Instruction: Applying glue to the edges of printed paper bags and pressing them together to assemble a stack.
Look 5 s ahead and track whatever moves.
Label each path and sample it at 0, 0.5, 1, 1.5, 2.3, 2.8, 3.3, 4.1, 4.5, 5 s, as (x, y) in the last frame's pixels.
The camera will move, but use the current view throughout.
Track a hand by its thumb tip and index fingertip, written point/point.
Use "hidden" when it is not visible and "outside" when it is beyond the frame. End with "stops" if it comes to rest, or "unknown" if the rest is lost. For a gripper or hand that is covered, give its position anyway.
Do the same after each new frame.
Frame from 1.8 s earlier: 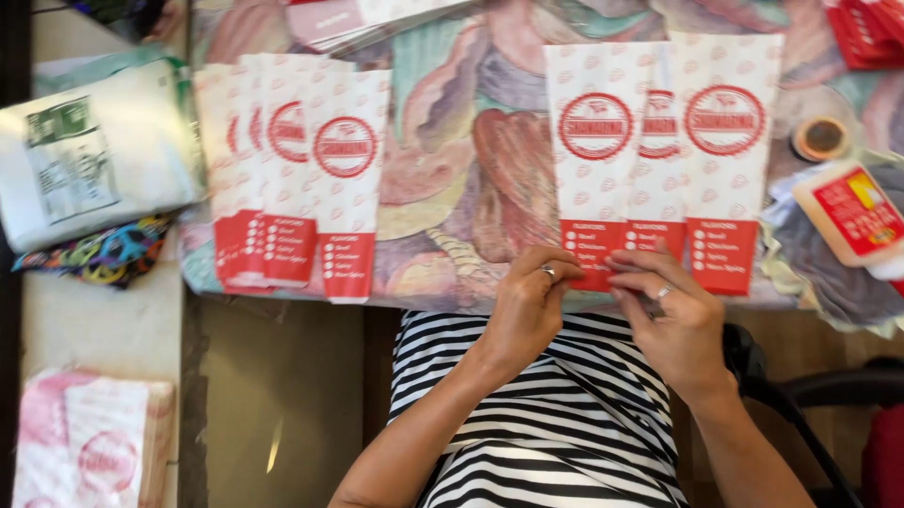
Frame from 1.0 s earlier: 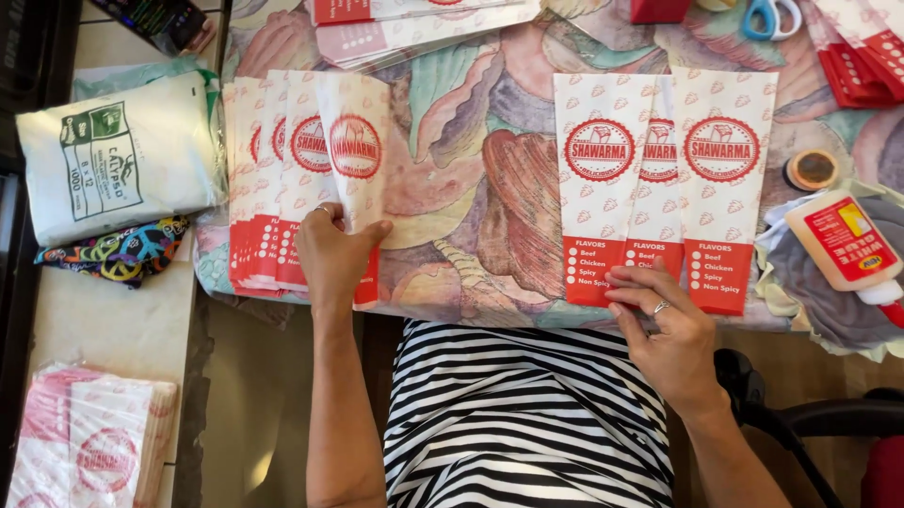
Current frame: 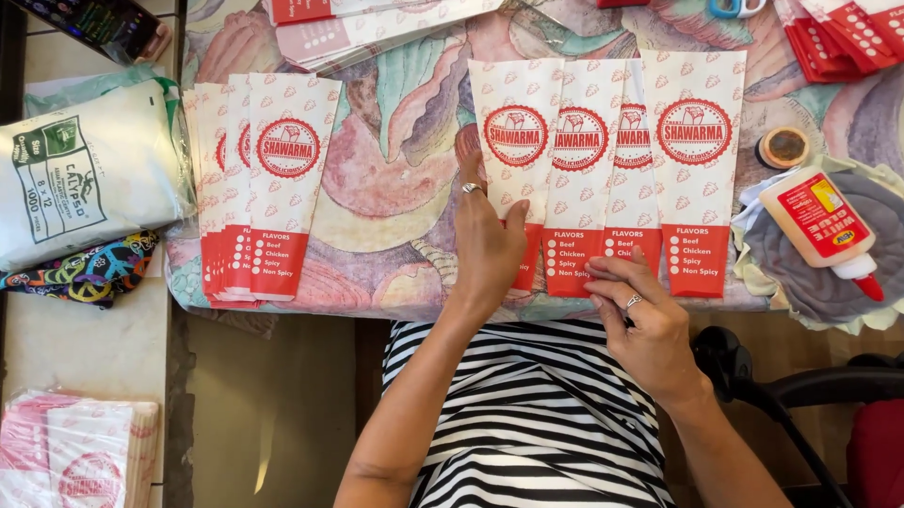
red and white shawarma paper bag: (285, 188) (285, 188) (285, 188) (285, 188) (285, 188) (277, 190) (417, 177) (446, 186) (443, 186) (437, 181)
left hand: (522, 207)/(479, 155) (514, 284)/(506, 261) (511, 301)/(508, 280) (508, 288)/(504, 284) (326, 227)/(280, 208) (306, 220)/(253, 219) (421, 175)/(375, 115) (455, 261)/(448, 245) (449, 305)/(444, 290) (446, 289)/(438, 285)
right hand: (592, 290)/(586, 289) (586, 294)/(571, 284) (522, 301)/(521, 289) (523, 290)/(528, 290) (524, 292)/(521, 285) (525, 295)/(520, 287) (531, 296)/(522, 287) (535, 294)/(515, 281) (466, 307)/(465, 291) (464, 292)/(468, 291)

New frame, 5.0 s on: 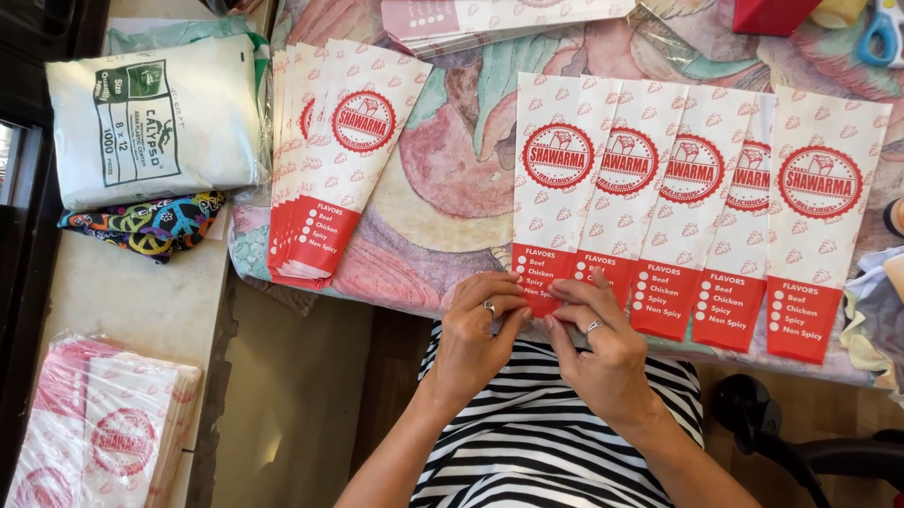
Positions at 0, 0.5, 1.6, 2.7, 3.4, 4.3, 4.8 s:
red and white shawarma paper bag: (346, 159) (346, 159) (494, 167) (500, 191) (502, 198) (508, 200) (501, 196)
red and white shawarma paper bag: hidden hidden hidden hidden (460, 189) (436, 189) (431, 189)
left hand: (530, 310)/(524, 304) (382, 223)/(357, 204) (449, 224)/(453, 206) (487, 261)/(458, 261) (460, 252)/(443, 244) (499, 302)/(496, 263) (515, 295)/(497, 256)
right hand: (549, 316)/(554, 315) (554, 318)/(550, 314) (553, 324)/(551, 316) (536, 310)/(526, 297) (477, 319)/(469, 295) (532, 316)/(523, 292) (530, 318)/(521, 297)

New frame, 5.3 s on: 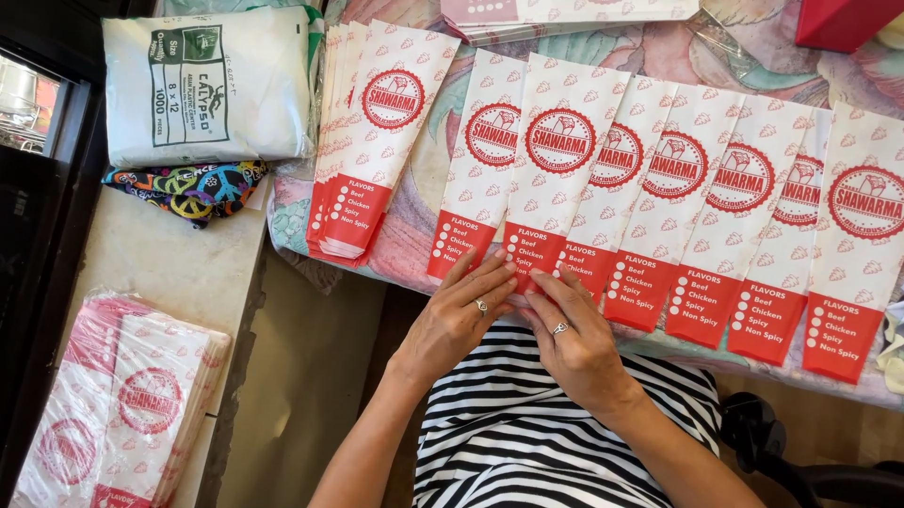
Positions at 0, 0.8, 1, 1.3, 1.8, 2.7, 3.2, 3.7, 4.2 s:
left hand: (517, 304)/(520, 283) (516, 290)/(511, 287) (518, 293)/(509, 288) (504, 287)/(511, 279) (493, 280)/(512, 275) (491, 249)/(480, 216) (460, 282)/(460, 261) (453, 284)/(457, 280) (456, 276)/(459, 275)
right hand: (525, 306)/(526, 291) (528, 296)/(535, 300) (527, 293)/(535, 298) (531, 295)/(535, 295) (533, 296)/(534, 289) (532, 301)/(518, 279) (502, 293)/(495, 278) (469, 293)/(472, 282) (473, 284)/(477, 282)

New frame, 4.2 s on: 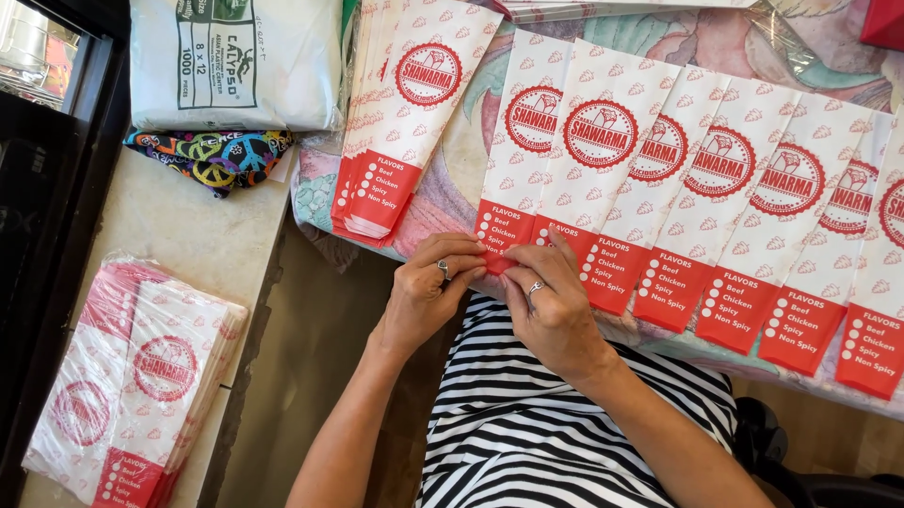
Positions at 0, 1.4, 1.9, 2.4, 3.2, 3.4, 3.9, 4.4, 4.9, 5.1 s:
red and white shawarma paper bag: (407, 113) (401, 105) (474, 132) (470, 139) (460, 143) stops
left hand: (485, 264)/(488, 262) (389, 171)/(376, 165) (493, 217)/(461, 186) (436, 229)/(440, 209) (422, 262)/(431, 252) (423, 258)/(428, 246) (430, 244)/(430, 243) (434, 243)/(430, 238) (417, 239)/(425, 235) (412, 238)/(424, 233)
right hand: (501, 273)/(506, 271) (506, 277)/(505, 273) (504, 278)/(503, 269) (508, 277)/(494, 262) (442, 267)/(445, 255) (445, 266)/(448, 257) (447, 251)/(454, 253) stops

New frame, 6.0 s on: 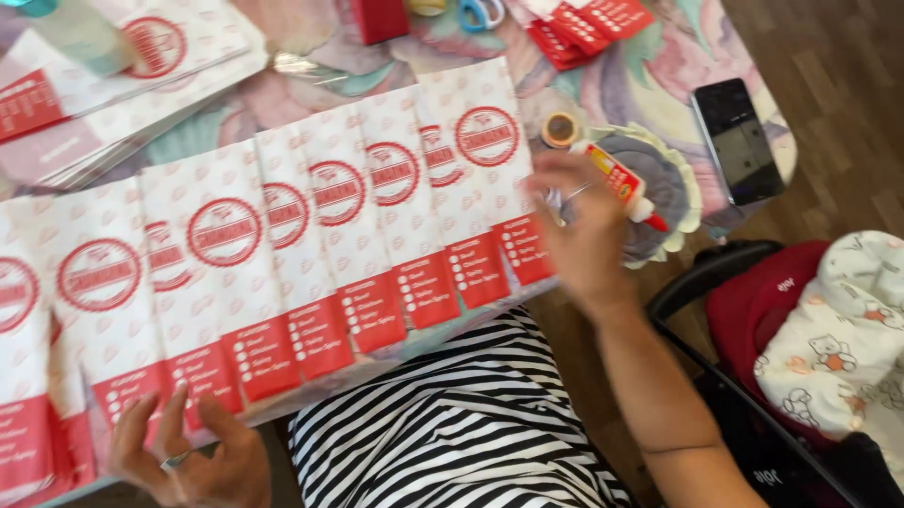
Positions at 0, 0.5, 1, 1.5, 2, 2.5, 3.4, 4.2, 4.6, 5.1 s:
glue bottle with red nozzle: (613, 176) (612, 198) (629, 236) (607, 242) (619, 243) (662, 269) (579, 265) (621, 253) (595, 262) (641, 253)
left hand: (192, 386)/(186, 388) (530, 263)/(541, 245) (518, 269)/(518, 240) (517, 289)/(515, 246) (514, 287)/(514, 250) (514, 288)/(515, 253) (513, 290)/(513, 247) (521, 278)/(512, 249) (504, 265)/(511, 247) (493, 262)/(514, 233)
right hand: (521, 198)/(523, 188) (593, 230)/(624, 184) (620, 253)/(656, 222) (602, 256)/(630, 235) (623, 258)/(656, 227) (620, 281)/(671, 250) (566, 282)/(604, 258) (603, 263)/(644, 250) (576, 276)/(618, 262) (620, 263)/(672, 241)

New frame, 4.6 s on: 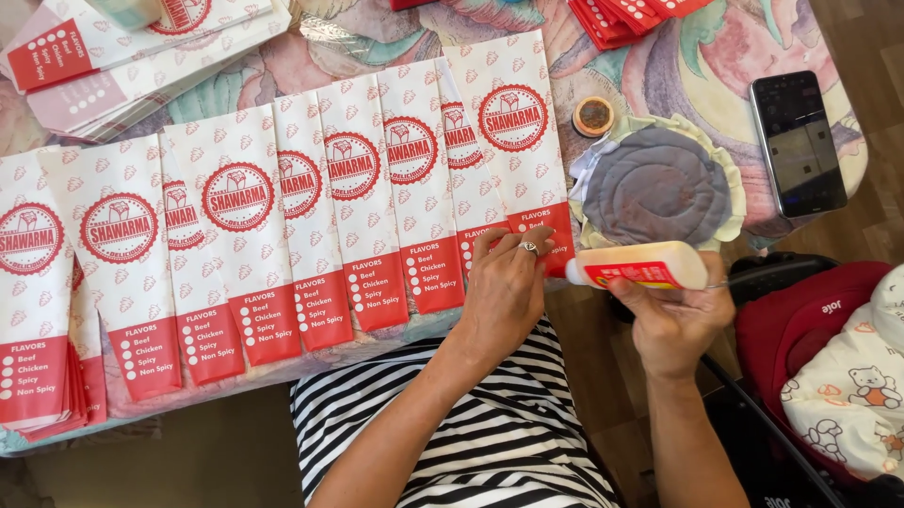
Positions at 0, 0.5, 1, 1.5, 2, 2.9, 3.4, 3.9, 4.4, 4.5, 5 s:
glue bottle with red nozzle: (636, 268) (690, 264) (596, 270) (592, 274) (551, 281) (504, 290) (540, 283) (526, 283) (470, 290) (456, 294) (469, 292)
left hand: (536, 259)/(546, 242) (524, 255)/(551, 227) (485, 295)/(488, 259) (491, 296)/(486, 246) (457, 277)/(481, 240) (425, 321)/(414, 257) (423, 307)/(406, 252) (400, 300)/(408, 256) (362, 328)/(348, 275) stops
right hand: (613, 281)/(661, 271) (664, 272)/(727, 255) (579, 288)/(622, 266) (576, 294)/(615, 269) (536, 296)/(576, 274) (487, 309)/(521, 279) (525, 301)/(560, 270) (510, 302)/(549, 269) (463, 314)/(494, 278) (447, 320)/(475, 283) (461, 316)/(489, 279)

